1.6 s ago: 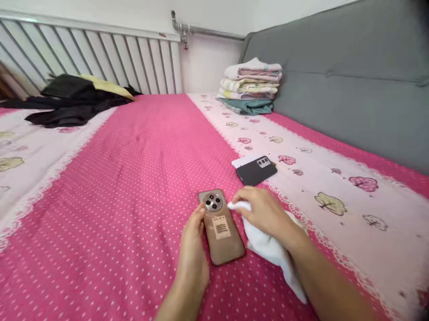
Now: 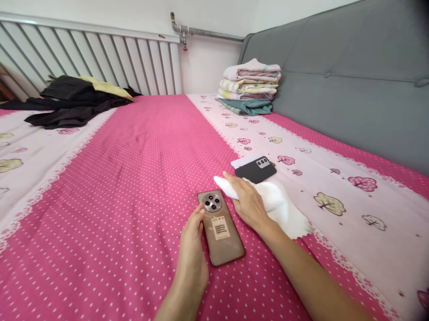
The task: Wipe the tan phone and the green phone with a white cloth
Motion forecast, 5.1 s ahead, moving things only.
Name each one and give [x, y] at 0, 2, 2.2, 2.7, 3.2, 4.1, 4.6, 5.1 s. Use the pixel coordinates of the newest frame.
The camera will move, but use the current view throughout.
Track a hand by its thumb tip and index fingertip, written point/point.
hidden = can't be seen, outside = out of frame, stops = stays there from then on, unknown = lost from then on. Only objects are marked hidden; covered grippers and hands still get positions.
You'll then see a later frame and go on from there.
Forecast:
white cloth: [276, 207] [276, 220] [284, 218] [270, 211] [274, 217] [283, 211] [280, 216] [290, 223]
left hand: [203, 210]/[207, 200] [202, 211]/[204, 203] [204, 208]/[210, 201] [197, 210]/[205, 202] [196, 211]/[206, 205] [194, 212]/[199, 205] stops
right hand: [238, 194]/[224, 173] [247, 259]/[232, 268] [229, 197]/[229, 182] [210, 197]/[200, 195] [221, 228]/[209, 230] [244, 225]/[221, 229] [232, 200]/[221, 189] [238, 220]/[238, 226]

